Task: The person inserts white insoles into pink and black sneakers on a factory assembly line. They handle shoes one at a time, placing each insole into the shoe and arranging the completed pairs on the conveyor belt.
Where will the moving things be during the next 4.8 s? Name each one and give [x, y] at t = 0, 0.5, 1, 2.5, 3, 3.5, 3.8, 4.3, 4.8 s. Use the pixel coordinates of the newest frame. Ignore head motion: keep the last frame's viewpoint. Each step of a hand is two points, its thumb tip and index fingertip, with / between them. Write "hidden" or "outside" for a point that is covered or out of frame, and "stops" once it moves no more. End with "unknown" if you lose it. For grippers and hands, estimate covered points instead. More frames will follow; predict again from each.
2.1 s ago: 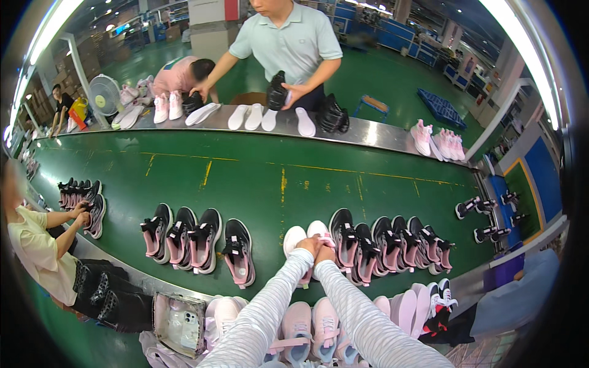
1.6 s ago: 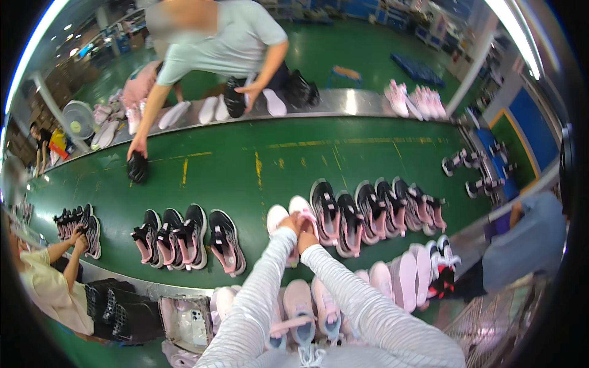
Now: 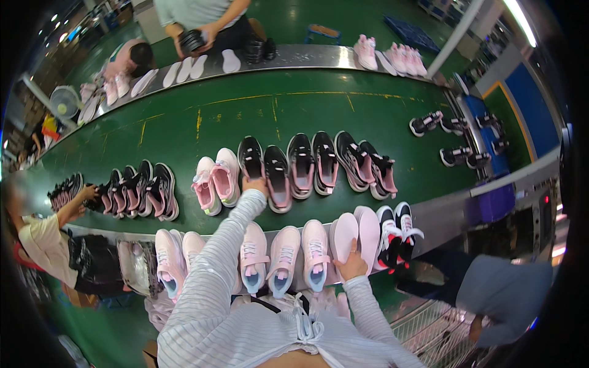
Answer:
black and pink sneaker: [251, 163] [253, 184] [248, 178] [244, 179] [246, 182] [248, 187] [244, 183] [240, 185] [226, 190]
white insole: [346, 237] [286, 206] hidden hidden hidden hidden hidden hidden hidden
white insole: [369, 235] [369, 235] [369, 235] [369, 235] [369, 235] [378, 233] [376, 229] [315, 223] [291, 201]
left hand: [266, 188]/[262, 184] [260, 186]/[251, 179] [264, 193]/[255, 178] [272, 199]/[269, 201] [254, 202]/[249, 198] [230, 179]/[229, 173] [226, 182]/[230, 174] [232, 181]/[238, 178] [205, 203]/[203, 203]
right hand: [337, 262]/[356, 239] [306, 228]/[305, 222] [267, 200]/[270, 199] [265, 214]/[270, 211] [322, 216]/[319, 214] [364, 251]/[384, 241] [367, 250]/[389, 238] [321, 221]/[319, 223] [290, 202]/[289, 197]

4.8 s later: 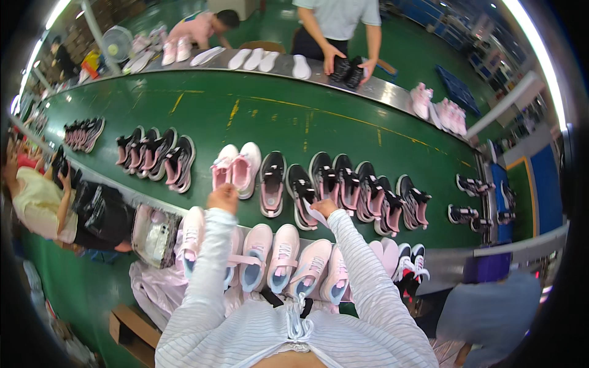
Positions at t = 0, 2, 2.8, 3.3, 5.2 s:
black and pink sneaker: [301, 194] [277, 194] [293, 190] [292, 185] [277, 182]
black and pink sneaker: [323, 178] [323, 178] [323, 178] [323, 178] [308, 176]
white insole: [375, 252] [375, 252] [384, 257] [388, 259] hidden
left hand: [234, 190]/[231, 189] [290, 226]/[288, 230] [303, 214]/[298, 212] [285, 177]/[283, 185] [306, 187]/[301, 176]
right hand: [311, 213]/[311, 209] [289, 239]/[294, 225] [375, 243]/[379, 238] [363, 274]/[377, 265] [308, 194]/[310, 198]

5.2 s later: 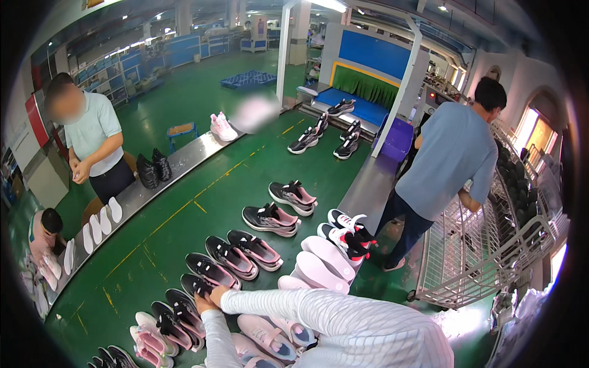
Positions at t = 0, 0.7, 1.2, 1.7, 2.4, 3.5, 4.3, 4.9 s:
black and pink sneaker: [196, 288] [200, 289] [201, 294] [207, 300] [202, 297] [191, 305] stops
black and pink sneaker: [213, 272] [213, 272] [213, 272] [213, 272] [213, 272] [204, 273] [197, 280] [198, 282]
white insole: [329, 257] [329, 257] [329, 257] [329, 257] [327, 245] [225, 277] hidden hidden
left hand: [206, 293]/[195, 290] [203, 300]/[203, 303] [229, 305]/[230, 307] [205, 306]/[206, 303] [204, 305]/[202, 308] [204, 274]/[193, 267] [207, 281]/[197, 279] [225, 298]/[222, 296]
right hand: [211, 299]/[217, 297] [212, 304]/[215, 303] [243, 319]/[238, 310] [246, 317]/[240, 304] [337, 261]/[340, 240] [222, 278]/[226, 279] [205, 285]/[204, 281] [231, 302]/[229, 296]

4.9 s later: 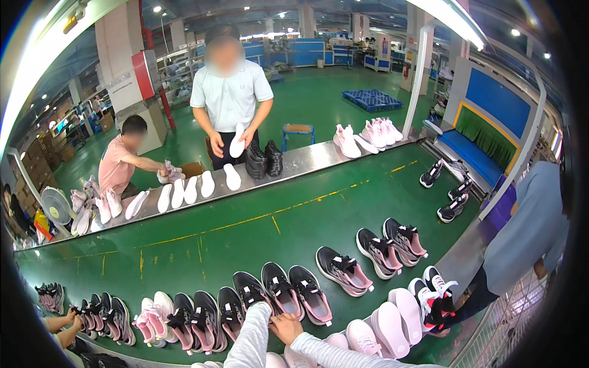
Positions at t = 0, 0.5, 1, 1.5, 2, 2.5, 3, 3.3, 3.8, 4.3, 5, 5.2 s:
black and pink sneaker: [251, 293] [254, 300] [251, 300] [251, 301] [245, 306] stops
black and pink sneaker: [282, 290] [279, 290] [291, 288] [312, 277] [312, 277] [305, 278] [303, 283] [302, 283] [305, 288] [294, 287] [297, 291] [293, 294]
black and pink sneaker: [310, 294] [307, 293] [320, 285] [335, 285] stops
white insole: [391, 328] [391, 328] [391, 328] [391, 328] [396, 317] [369, 303] [349, 302] [338, 301] [321, 299] [315, 303] [307, 308] [304, 309]
white insole: [408, 315] [408, 315] [408, 315] [408, 315] [408, 315] [408, 315] [408, 315] [408, 315] [408, 315] [408, 315] [412, 298] [411, 297]
left hand: [269, 316]/[267, 313] [268, 324]/[265, 324] [248, 299]/[253, 299] [251, 310]/[248, 314] outside [311, 280]/[297, 270] [309, 292]/[301, 284] [305, 295]/[301, 283] [300, 301]/[295, 295] [298, 297]/[294, 295] [291, 294]/[290, 295] [287, 309]/[284, 309]
right hand: [274, 326]/[275, 320] [286, 322]/[290, 311] [312, 313]/[317, 307] [356, 303]/[359, 291] [392, 333]/[404, 311] [381, 323]/[381, 311] [314, 301]/[318, 300] [303, 295]/[303, 288] [313, 315]/[314, 309] [310, 317]/[310, 315] [411, 319]/[423, 297] [414, 319]/[426, 296]

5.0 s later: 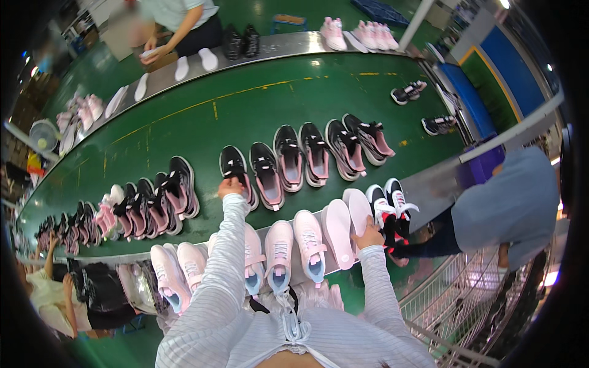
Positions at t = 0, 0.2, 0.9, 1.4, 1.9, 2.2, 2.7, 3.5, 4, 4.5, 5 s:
black and pink sneaker: [267, 175] [267, 175] [267, 175] [257, 166] [259, 169] [258, 174] [253, 171] [250, 172] [249, 172] [247, 175] [250, 179]
white insole: [360, 213] [359, 211] [286, 195] hidden hidden hidden hidden hidden hidden [251, 189] [253, 192]
white insole: [339, 232] [339, 232] [339, 232] [339, 232] [339, 232] [339, 232] [339, 232] [339, 232] [339, 232] [339, 232] [355, 219]
left hand: [234, 178]/[234, 180] [225, 193]/[223, 194] [230, 191]/[227, 176] [262, 172]/[256, 163] [254, 175]/[249, 164] [258, 189]/[257, 183] [258, 186]/[258, 188] [254, 181]/[251, 183] [242, 172]/[243, 172] [241, 186]/[240, 187] [136, 275]/[131, 271]
right hand: [354, 237]/[371, 216] [357, 237]/[375, 217] [287, 192]/[285, 195] [264, 186]/[267, 187] [253, 184]/[255, 182] [264, 213]/[267, 206] [264, 207]/[269, 206] [265, 207]/[269, 206] [260, 208]/[262, 205] [254, 204]/[259, 205] [349, 232]/[367, 214]

